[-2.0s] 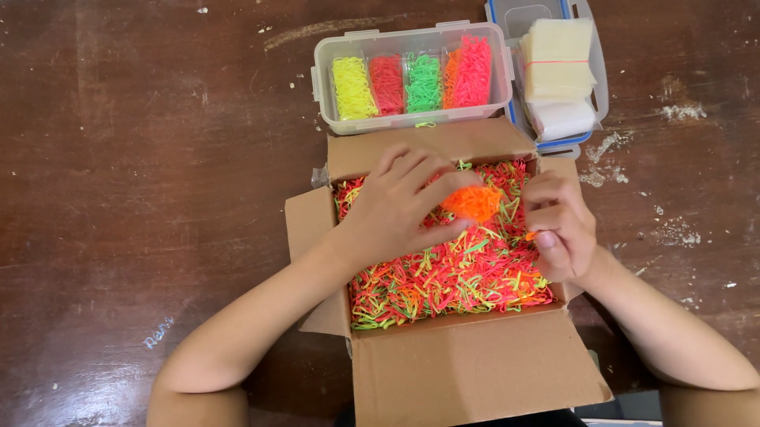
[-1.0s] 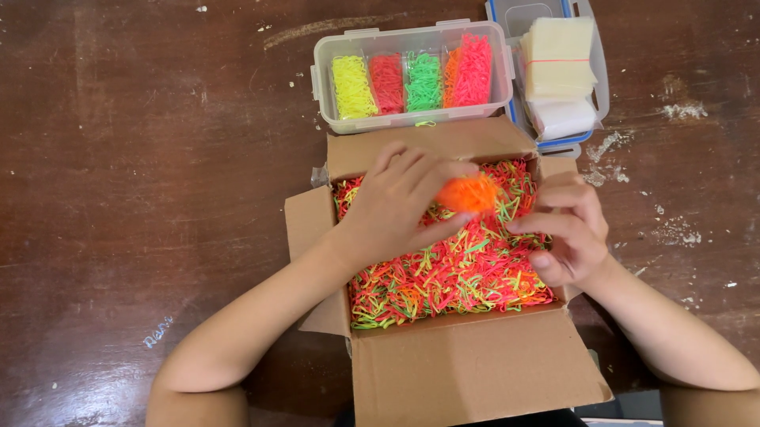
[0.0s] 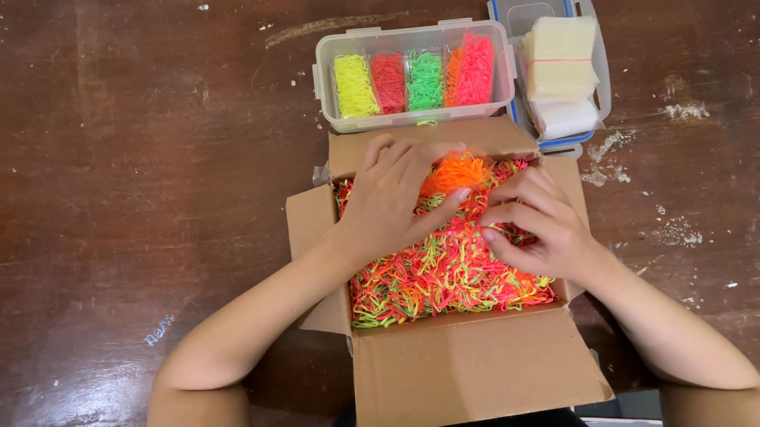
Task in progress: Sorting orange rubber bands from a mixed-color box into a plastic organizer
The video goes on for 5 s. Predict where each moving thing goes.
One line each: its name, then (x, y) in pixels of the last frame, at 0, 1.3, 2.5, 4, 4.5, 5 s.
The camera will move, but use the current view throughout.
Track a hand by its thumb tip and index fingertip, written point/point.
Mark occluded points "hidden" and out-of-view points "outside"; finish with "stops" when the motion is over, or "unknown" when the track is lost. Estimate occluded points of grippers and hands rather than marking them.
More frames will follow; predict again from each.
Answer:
small clear bag of orange rubber bands: (455, 174) (454, 173) (455, 173) (469, 192) (473, 202) (459, 176)
left hand: (465, 193)/(459, 147) (465, 192)/(460, 145) (465, 193)/(460, 146) (471, 212)/(472, 169) (473, 219)/(478, 179) (467, 201)/(459, 159)
right hand: (482, 230)/(479, 225) (470, 235)/(470, 219) (477, 230)/(474, 217) (544, 229)/(535, 223) (520, 236)/(508, 213) (469, 234)/(465, 225)

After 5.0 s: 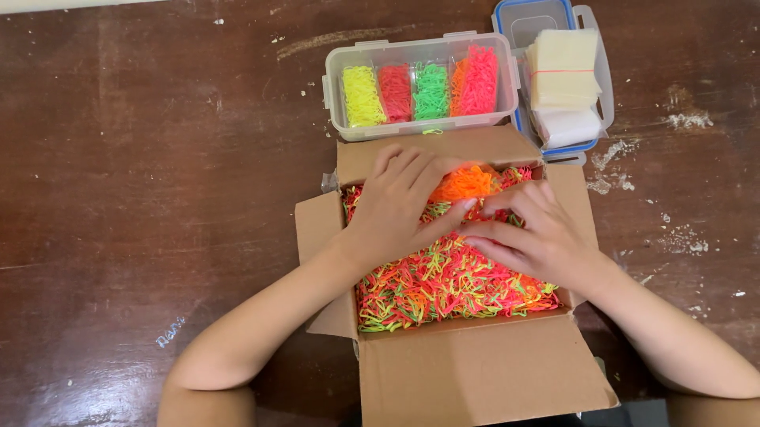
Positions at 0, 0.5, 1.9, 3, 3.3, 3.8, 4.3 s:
small clear bag of orange rubber bands: (464, 184) (466, 186) (441, 162) (459, 175) stops
left hand: (472, 208)/(464, 167) (476, 215)/(467, 169) (447, 182)/(436, 145) (464, 203)/(456, 156) stops
right hand: (474, 240)/(470, 231) (493, 233)/(489, 228) (508, 200)/(480, 178) (483, 228)/(476, 203) (482, 262)/(486, 212) (510, 206)/(507, 205) (531, 200)/(507, 199)

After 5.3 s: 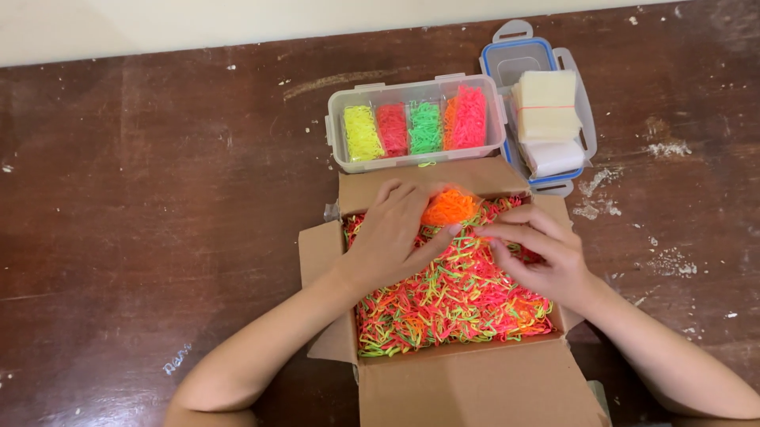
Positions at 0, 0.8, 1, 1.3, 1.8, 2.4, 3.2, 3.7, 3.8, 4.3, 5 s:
small clear bag of orange rubber bands: (450, 208) (451, 209) (452, 211) (452, 210) (462, 218) (466, 228) (455, 213) (453, 212) (454, 213) (455, 215) (461, 221)
orange rubber band: hidden hidden hidden (492, 248) (491, 237) (513, 238) hidden hidden hidden hidden hidden
left hand: (458, 232)/(447, 191) (460, 234)/(447, 190) (461, 234)/(451, 192) (461, 234)/(452, 190) (465, 243)/(465, 200) (469, 245)/(472, 211) (462, 231)/(456, 196) (461, 230)/(458, 195) (461, 230)/(455, 196) (462, 234)/(465, 197) (468, 241)/(463, 199)
right hand: (492, 238)/(482, 232) (498, 238)/(491, 233) (496, 240)/(493, 236) (496, 246)/(497, 244) (499, 240)/(498, 244) (514, 238)/(522, 226) (522, 203)/(504, 199) (537, 247)/(517, 222) (531, 249)/(519, 230) (527, 228)/(511, 215) (491, 216)/(473, 204)

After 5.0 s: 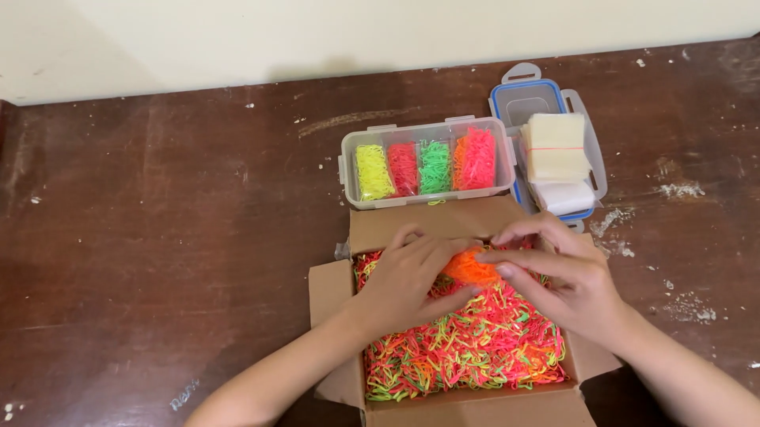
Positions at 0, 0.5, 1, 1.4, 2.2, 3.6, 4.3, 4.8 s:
orange rubber band: hidden hidden hidden hidden hidden hidden (530, 273) (517, 264)
left hand: (479, 288)/(474, 245) (472, 277)/(457, 243) (470, 276)/(461, 244) (472, 276)/(459, 243) (471, 275)/(459, 243) (472, 276)/(460, 246) (474, 279)/(464, 248) (476, 285)/(468, 252)
right hand: (502, 265)/(484, 252) (517, 291)/(502, 256) (531, 277)/(512, 259) (532, 281)/(507, 266) (530, 272)/(517, 262) (539, 290)/(523, 279) (547, 286)/(545, 280) (531, 280)/(529, 269)

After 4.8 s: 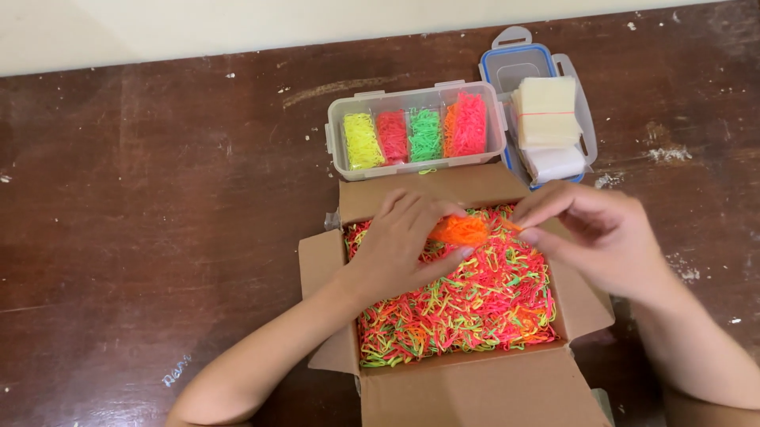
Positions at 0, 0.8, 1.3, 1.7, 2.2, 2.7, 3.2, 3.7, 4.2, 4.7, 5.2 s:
orange rubber band: hidden hidden hidden hidden hidden hidden hidden hidden hidden (493, 240) (515, 229)
left hand: (469, 249)/(461, 217) (467, 244)/(459, 213) (463, 243)/(452, 202) (466, 237)/(456, 205) (464, 237)/(460, 206) (465, 240)/(456, 207) (467, 243)/(460, 209) (471, 254)/(463, 216) (470, 252)/(461, 211) (463, 238)/(449, 206) (470, 256)/(459, 216)
right hand: (524, 241)/(522, 230) (429, 342)/(403, 336) (467, 311)/(468, 302) (509, 273)/(492, 255) (521, 259)/(499, 245) (511, 249)/(499, 233) (523, 247)/(519, 239) (516, 238)/(511, 227) (525, 220)/(506, 208) (500, 247)/(493, 237) (521, 240)/(514, 227)

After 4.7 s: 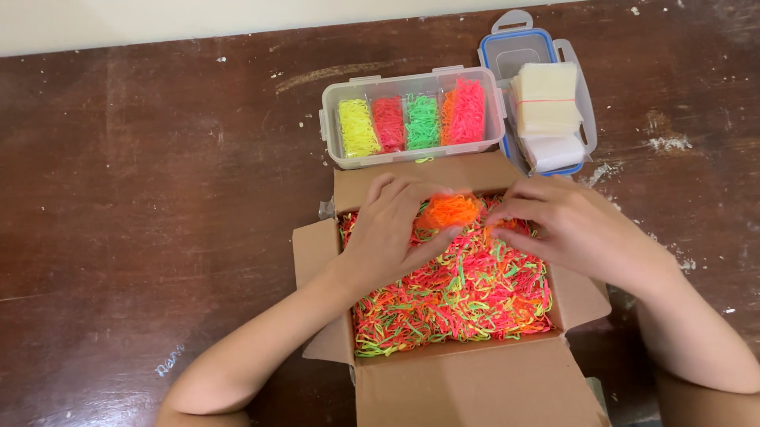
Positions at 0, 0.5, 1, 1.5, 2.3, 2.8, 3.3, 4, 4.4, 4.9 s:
small clear bag of orange rubber bands: (450, 211) (459, 222) (463, 233) (465, 231) (448, 201) (430, 91) (430, 118) (430, 117) (428, 114) (430, 111)
orange rubber band: (489, 229) (512, 217) (482, 231) hidden hidden hidden hidden hidden hidden hidden
left hand: (459, 227)/(446, 195) (466, 245)/(455, 204) (474, 256)/(462, 216) (475, 253)/(458, 213) (455, 222)/(451, 182) (435, 98)/(424, 66) (438, 115)/(431, 90) (437, 108)/(433, 85) (435, 105)/(431, 87) (435, 101)/(428, 84)
right hand: (497, 235)/(489, 226) (517, 229)/(511, 215) (481, 235)/(482, 220) (510, 245)/(488, 224) (594, 149)/(546, 141) (500, 146)/(492, 120) (470, 175)/(459, 163) (426, 164)/(429, 162) (422, 161)/(419, 160) (417, 159)/(424, 154)

